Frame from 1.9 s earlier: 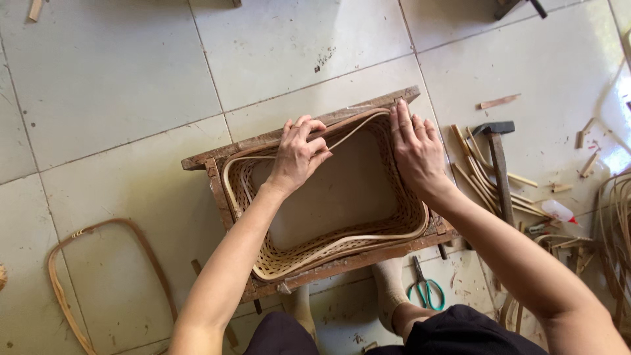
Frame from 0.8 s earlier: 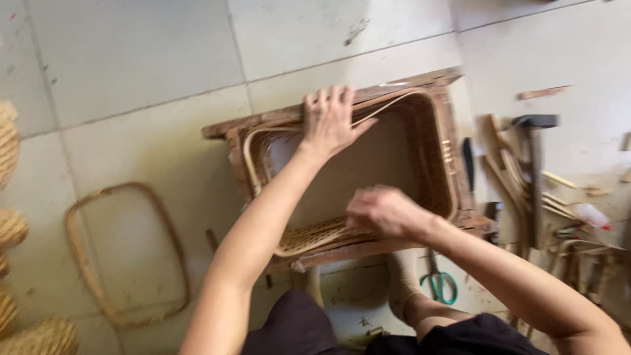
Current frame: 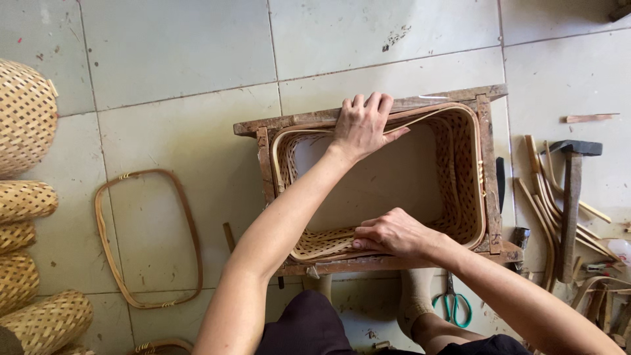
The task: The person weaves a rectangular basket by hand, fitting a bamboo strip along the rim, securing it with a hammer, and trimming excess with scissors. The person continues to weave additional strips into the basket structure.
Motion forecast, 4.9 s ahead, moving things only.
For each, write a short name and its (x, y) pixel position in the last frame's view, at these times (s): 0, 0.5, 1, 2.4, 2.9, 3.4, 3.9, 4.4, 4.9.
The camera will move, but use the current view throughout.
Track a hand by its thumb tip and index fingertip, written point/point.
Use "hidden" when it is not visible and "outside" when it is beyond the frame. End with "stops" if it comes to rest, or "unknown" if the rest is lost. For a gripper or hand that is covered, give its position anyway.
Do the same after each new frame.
left hand: (408, 131)/(379, 102) (405, 161)/(400, 121) (398, 240)/(400, 233) (393, 269)/(390, 230) (395, 268)/(390, 232) (393, 268)/(387, 228) (288, 248)/(288, 243) (289, 246)/(290, 237) (396, 266)/(393, 233)
right hand: (355, 246)/(366, 240) (425, 248)/(410, 225) (472, 244)/(471, 238) (283, 192)/(289, 191) (278, 192)/(285, 193) (274, 191)/(285, 192) (340, 233)/(335, 230) (366, 244)/(353, 237) (275, 194)/(285, 194)

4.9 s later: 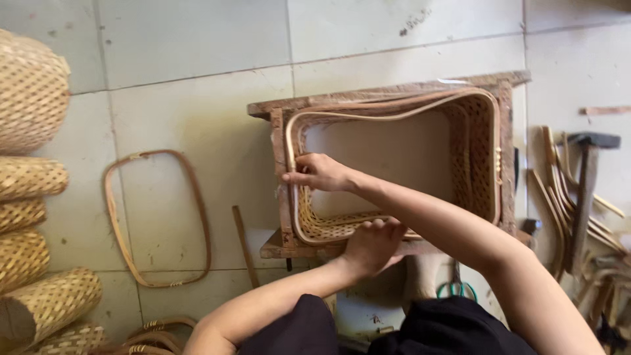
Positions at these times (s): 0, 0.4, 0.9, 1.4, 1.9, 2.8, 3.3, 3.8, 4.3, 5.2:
rectangular woven basket in wooden frame: (392, 168) (392, 168) (392, 168) (392, 168) (392, 168) (392, 168) (377, 176) (353, 134) (351, 143) (363, 222)
pale bamboo rim hoop: (393, 166) (386, 166) (388, 170) (382, 173) (384, 172) (388, 171) (377, 174) (346, 128) (345, 136) (365, 218)
flat bamboo strip: (557, 224) (557, 224) (557, 224) (557, 224) (557, 224) (557, 224) (557, 224) (557, 224) (585, 262) (472, 230)
left hand: (405, 255)/(404, 222) (403, 251)/(402, 223) (405, 258)/(404, 224) (427, 114)/(400, 82) (423, 113)/(396, 85) (423, 114)/(401, 88) (395, 271)/(418, 225) (366, 233)/(399, 205) (378, 266)/(397, 237) (454, 301)/(469, 245)
right hand: (286, 180)/(295, 181) (290, 183)/(298, 186) (291, 181)/(297, 185) (295, 181)/(299, 176) (297, 185)/(298, 180) (299, 186)/(300, 180) (512, 242)/(517, 212) (436, 261)/(439, 247) (557, 304)/(572, 306) (528, 161)/(503, 131)

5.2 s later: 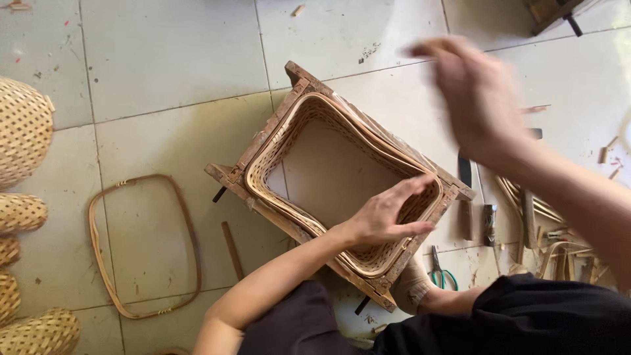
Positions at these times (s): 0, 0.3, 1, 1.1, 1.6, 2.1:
rectangular woven basket in wooden frame: (340, 185) (320, 171) stops
pale bamboo rim hoop: (341, 183) (321, 170) stops
flat bamboo strip: (413, 168) (369, 140) (371, 142) (370, 149) (370, 160) (367, 156)
left hand: (426, 227)/(428, 182) (397, 173)/(401, 168) (397, 171)/(399, 171) (395, 168)/(396, 169) (387, 166)/(384, 174) (392, 161)/(387, 170)
right hand: (448, 73)/(429, 60) (292, 60)/(304, 60) (309, 87)/(315, 81) (309, 96)/(310, 89) (304, 124)/(303, 119) (310, 125)/(304, 111)

